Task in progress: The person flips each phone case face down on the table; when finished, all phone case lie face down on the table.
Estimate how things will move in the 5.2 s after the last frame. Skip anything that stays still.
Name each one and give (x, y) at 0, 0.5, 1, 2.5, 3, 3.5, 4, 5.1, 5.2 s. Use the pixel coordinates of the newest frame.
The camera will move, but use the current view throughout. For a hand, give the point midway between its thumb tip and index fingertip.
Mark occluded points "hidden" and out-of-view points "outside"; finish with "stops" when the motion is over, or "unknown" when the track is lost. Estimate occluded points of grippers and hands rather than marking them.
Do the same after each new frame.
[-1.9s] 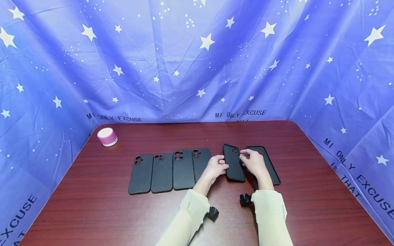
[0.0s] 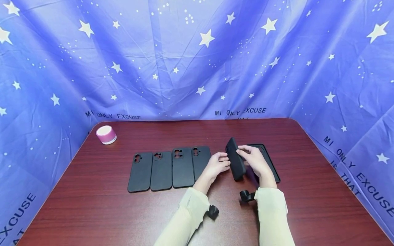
black phone case with small camera cutout: (236, 159) (236, 160) (234, 161) (223, 162) stops
left hand: (232, 159) (230, 158) (229, 157) (226, 153) (238, 154) (248, 158) (254, 163) stops
right hand: (240, 149) (246, 151) (244, 155) (232, 156) (255, 148) (273, 153) (273, 160) (269, 160) (269, 160)

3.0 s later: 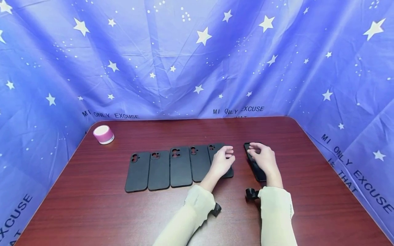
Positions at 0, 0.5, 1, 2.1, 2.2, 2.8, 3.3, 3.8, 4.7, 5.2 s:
black phone case with wide camera cutout: (260, 161) (260, 161) (260, 161) (255, 161) (256, 161) (252, 159) (249, 156) (250, 155) (253, 154) (254, 155)
left hand: (236, 152) (246, 157) (252, 162) (250, 163) (250, 163) (249, 159) (248, 153) (250, 152) (254, 156) (252, 159)
right hand: (253, 147) (271, 151) (271, 158) (267, 159) (267, 159) (262, 154) (256, 153) (256, 149) (256, 149) (262, 149)

